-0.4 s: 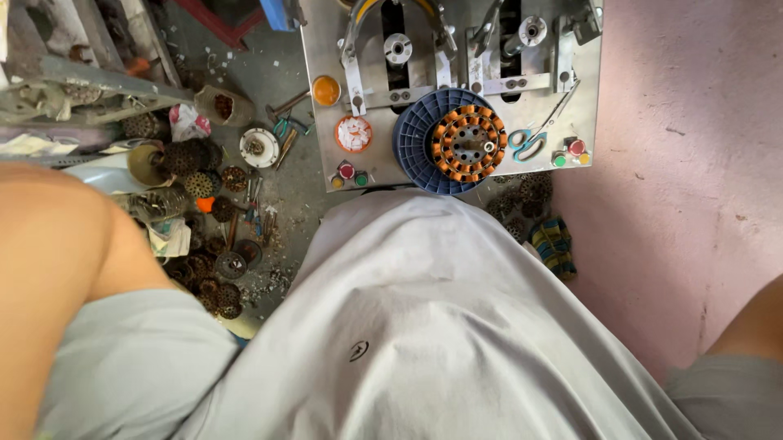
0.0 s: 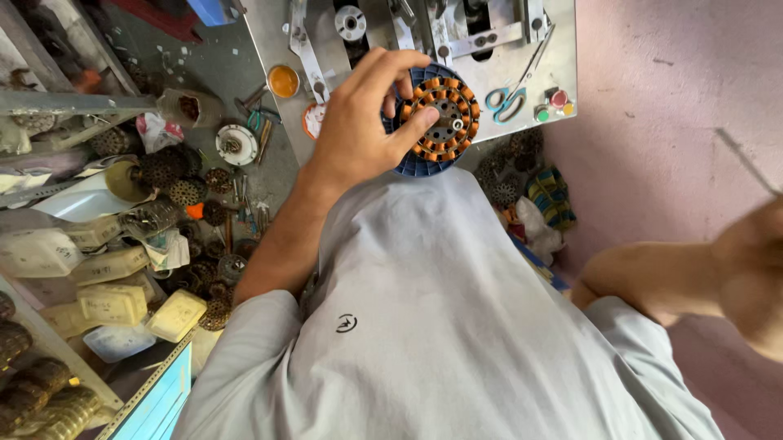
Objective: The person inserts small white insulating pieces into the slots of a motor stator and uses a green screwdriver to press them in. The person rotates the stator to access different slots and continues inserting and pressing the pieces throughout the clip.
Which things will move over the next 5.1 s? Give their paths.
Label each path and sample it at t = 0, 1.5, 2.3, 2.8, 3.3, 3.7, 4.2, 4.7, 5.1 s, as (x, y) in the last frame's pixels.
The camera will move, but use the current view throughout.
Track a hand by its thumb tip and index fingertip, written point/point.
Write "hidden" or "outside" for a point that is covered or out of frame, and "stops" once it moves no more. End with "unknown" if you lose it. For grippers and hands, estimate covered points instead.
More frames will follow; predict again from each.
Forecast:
copper-wound motor stator: (439, 119) (441, 129) (421, 130) (421, 126) (423, 135) (424, 142) (414, 141) (409, 139) (403, 141)
green screwdriver: (761, 176) (476, 147) (521, 160) (534, 154) (475, 177) (445, 198) (448, 156) (478, 151) (453, 128)
left hand: (430, 111)/(421, 67) (411, 115)/(412, 109) (393, 118)/(388, 100) (440, 172)/(433, 84) unknown
right hand: (746, 215)/(766, 206) (435, 181)/(462, 85) (496, 155)/(522, 115) (546, 153)/(558, 143) (459, 163)/(521, 182) (443, 179)/(454, 214) (441, 149)/(461, 159) (457, 137)/(496, 141) (455, 135)/(473, 111)

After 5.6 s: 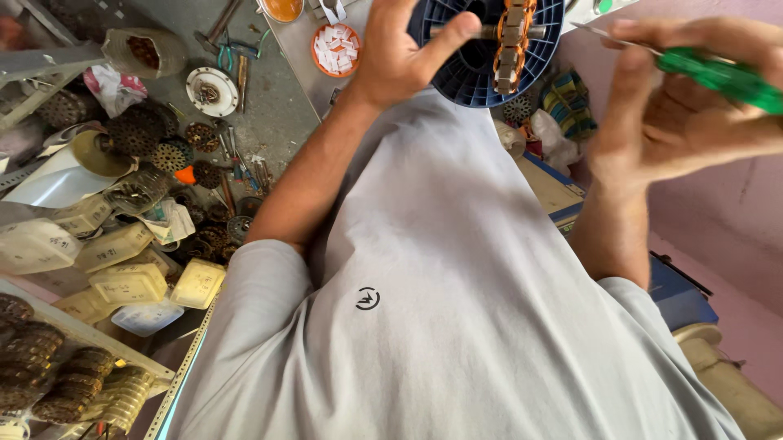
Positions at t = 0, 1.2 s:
green screwdriver: (691, 65) (631, 63)
left hand: (450, 19)/(437, 1) (351, 43)/(352, 35)
right hand: (632, 44)/(718, 57) (597, 52)/(674, 26)

